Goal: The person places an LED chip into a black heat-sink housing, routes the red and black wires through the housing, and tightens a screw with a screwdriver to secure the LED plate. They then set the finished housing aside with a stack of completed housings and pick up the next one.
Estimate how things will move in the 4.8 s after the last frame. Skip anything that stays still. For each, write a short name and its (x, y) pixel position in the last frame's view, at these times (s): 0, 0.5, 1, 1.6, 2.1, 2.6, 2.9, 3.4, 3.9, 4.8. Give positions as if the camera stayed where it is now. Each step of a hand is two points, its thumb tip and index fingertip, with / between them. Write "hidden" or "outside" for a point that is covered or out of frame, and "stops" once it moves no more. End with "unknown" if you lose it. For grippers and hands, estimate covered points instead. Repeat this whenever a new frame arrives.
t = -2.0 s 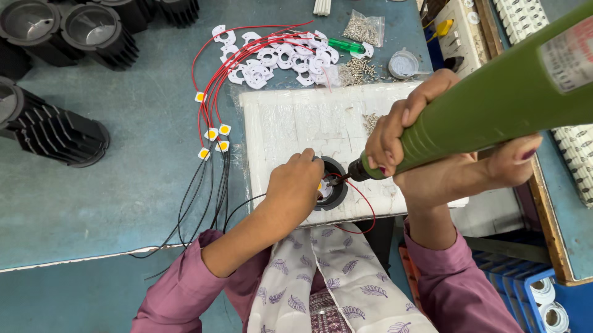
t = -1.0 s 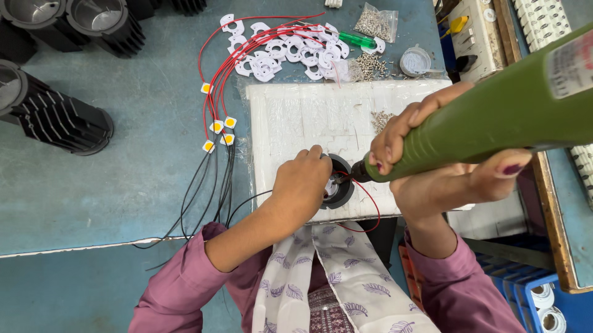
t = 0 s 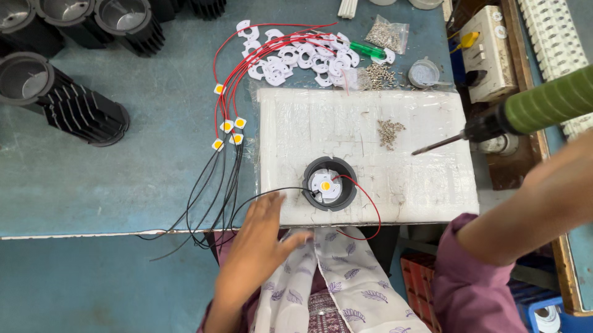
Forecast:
small silver screw: hidden hidden hidden hidden (384, 120) (385, 123) (350, 158) hidden hidden hidden
left hand: (313, 233)/(284, 189) (333, 213)/(316, 159) (332, 213)/(314, 160) (331, 211)/(312, 160) (332, 211)/(314, 161) (336, 211)/(319, 162) (337, 210)/(320, 160) (339, 208)/(322, 161) stops
right hand: (578, 125)/(570, 97) (333, 201)/(325, 174) (335, 198)/(325, 176) (331, 197)/(323, 173) (387, 121)/(382, 112) (384, 126)/(388, 121) (359, 163)/(354, 153) (327, 186)/(324, 179) (513, 141)/(535, 123) (327, 186)/(326, 178)

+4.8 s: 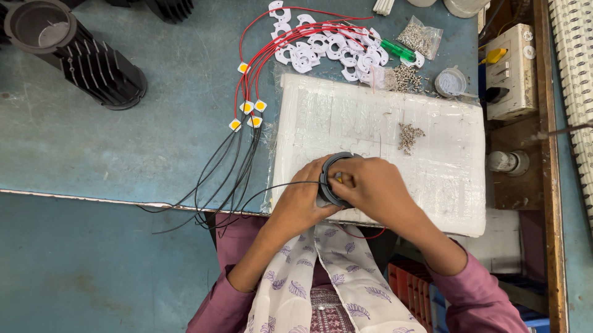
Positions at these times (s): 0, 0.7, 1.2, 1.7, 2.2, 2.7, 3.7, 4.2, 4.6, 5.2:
green electric screwdriver: (573, 130) (573, 130) (573, 130) (576, 113) (498, 172) (478, 132) (467, 133) (464, 133) (467, 137) (464, 147)
black heat-sink housing with LED chip: (344, 180) (346, 181) (347, 181) (349, 181) (352, 181) (353, 181) stops
left hand: (345, 205)/(333, 157) (344, 207)/(334, 155) (346, 207)/(335, 155) (346, 208)/(334, 154) (354, 214)/(339, 152) (352, 206)/(340, 155) (351, 210)/(340, 155) stops
right hand: (335, 183)/(335, 175) (340, 181)/(337, 173) (338, 184)/(334, 178) (583, 113)/(580, 107) outside/(586, 156) (456, 113)/(476, 107) (445, 135)/(460, 112) (427, 146)/(437, 130) (431, 133)/(446, 113) (413, 141)/(435, 137)

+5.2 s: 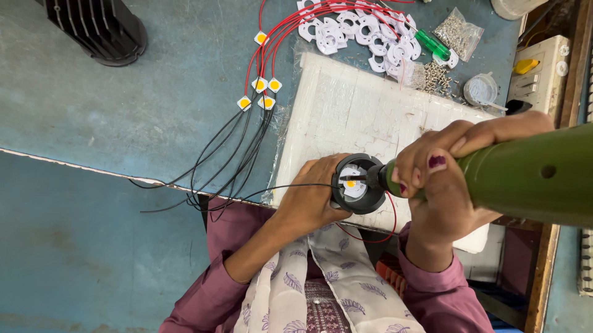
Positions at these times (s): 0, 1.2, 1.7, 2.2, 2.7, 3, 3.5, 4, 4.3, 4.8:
green electric screwdriver: (500, 174) (541, 192) (526, 195) (506, 201) outside outside outside stops
black heat-sink housing with LED chip: (359, 184) (357, 177) (361, 183) (365, 189) (356, 179) (346, 188) (356, 156) (353, 155) (348, 146) (350, 160)
red LED wire: (396, 215) (396, 215) (396, 215) (396, 215) (389, 218) (374, 230) (342, 213) (321, 208) (295, 205) (310, 214)
black LED wire: (262, 191) (262, 191) (262, 191) (262, 191) (267, 200) (266, 208) (400, 115) (477, 229) (419, 228) (395, 204)
left hand: (350, 212)/(350, 155) (347, 206)/(347, 149) (351, 213)/(351, 153) (355, 217)/(356, 160) (345, 202)/(356, 153) (342, 212)/(362, 162) (351, 192)/(343, 126) (337, 163)/(334, 127) (328, 144)/(334, 118) (335, 168)/(334, 123)
right hand: (437, 154)/(463, 154) (522, 159)/(552, 158) (530, 152)/(550, 156) (524, 171)/(543, 162) outside (477, 205)/(539, 185) (372, 164)/(372, 158) (517, 142)/(511, 121) (416, 195)/(401, 207) (393, 193)/(381, 205)

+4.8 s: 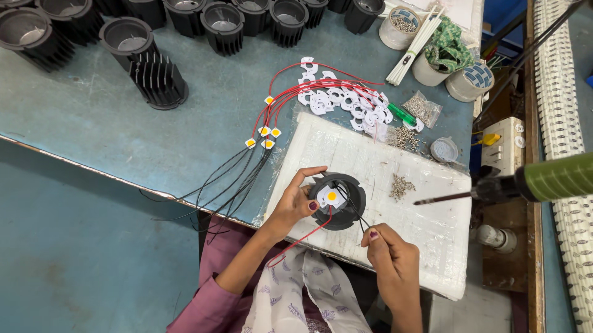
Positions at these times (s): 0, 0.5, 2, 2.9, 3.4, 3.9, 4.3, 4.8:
black heat-sink housing with LED chip: (336, 201) (346, 220) (334, 245) (321, 217) (311, 210) (316, 211) (319, 213) (321, 213)
red LED wire: (295, 242) (306, 282) (314, 319) (303, 271) (304, 261) (306, 263) (371, 247) (355, 272)
black LED wire: (361, 222) hidden (265, 186) (289, 142) (287, 140) (289, 138) stops
left hand: (322, 205)/(324, 169) (339, 252)/(344, 192) (235, 110)/(224, 90) (308, 207)/(307, 188) (291, 200)/(293, 184) (298, 202)/(298, 185) (302, 203)/(301, 185) (305, 202)/(304, 186)
right hand: (375, 234)/(365, 247) (354, 228)/(349, 233) (359, 254)/(351, 239) (397, 209)/(395, 194) (334, 243)/(336, 219) (361, 248)/(355, 224) (375, 264)/(376, 258) (374, 277)/(367, 291)

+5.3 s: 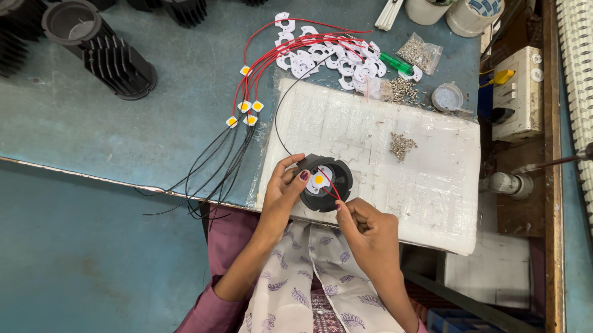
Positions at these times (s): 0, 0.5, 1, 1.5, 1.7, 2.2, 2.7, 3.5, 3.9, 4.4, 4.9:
black heat-sink housing with LED chip: (324, 183) (327, 184) (331, 187) (320, 206) (322, 209) (317, 211) (339, 196) (321, 199) (317, 204) (321, 209) (317, 210)
red LED wire: (335, 192) (333, 192) (323, 235) (312, 283) (313, 289) (363, 153) (408, 152) (417, 158) (404, 139) (419, 138) (415, 133)
black LED wire: (277, 107) (280, 106) (296, 112) (313, 124) (331, 119) (332, 126) (334, 122) (335, 113) (339, 112) (344, 115) (347, 118)
left hand: (305, 175)/(304, 157) (309, 177)/(307, 157) (333, 202)/(320, 167) (309, 204)/(317, 173) (311, 208)/(319, 177) (305, 205)/(315, 177) (339, 214)/(330, 164) (316, 205)/(321, 164) (310, 207)/(320, 170) (309, 209)/(326, 173) (310, 203)/(325, 174)
right hand: (339, 208)/(341, 221) (335, 204)/(337, 217) (329, 202)/(334, 196) (361, 176)/(346, 174) (346, 173)/(332, 176) (422, 124)/(410, 122) (379, 141)/(357, 148) (352, 149)/(343, 158) (340, 148)/(336, 159) (352, 148)/(348, 159) (346, 154)/(343, 165)

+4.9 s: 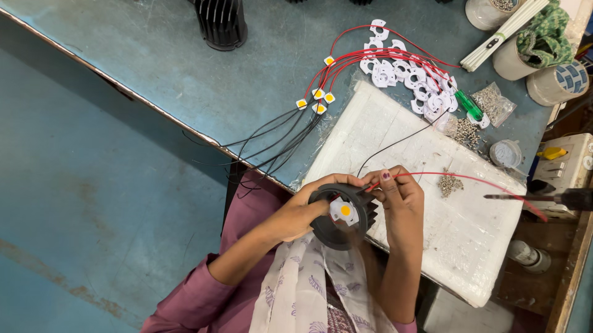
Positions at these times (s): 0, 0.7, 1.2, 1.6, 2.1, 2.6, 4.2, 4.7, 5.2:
black heat-sink housing with LED chip: (341, 216) (347, 217) (351, 220) (342, 219) (337, 206) (340, 199) (420, 13) (419, 4) (419, 4)
empty black heat-sink housing: outside outside outside outside outside outside outside outside (298, 6)
red LED wire: (463, 177) (442, 183) (409, 159) (403, 164) (438, 177) (442, 177) (431, 8) (440, 41) (440, 41)
black LED wire: (403, 139) (402, 145) (410, 153) (409, 150) (388, 132) (403, 129) hidden hidden hidden
left hand: (336, 207)/(360, 185) (343, 202)/(367, 188) (348, 206)/(368, 191) (339, 207)/(358, 192) (335, 193)/(353, 178) (326, 190)/(348, 159) unknown
right hand: (386, 173)/(379, 183) (400, 175)/(391, 181) (391, 164)/(368, 172) (383, 177)/(348, 177) (383, 174)/(376, 165) (391, 161)/(381, 159) outside/(446, 1) outside (285, 27)/(303, 18)

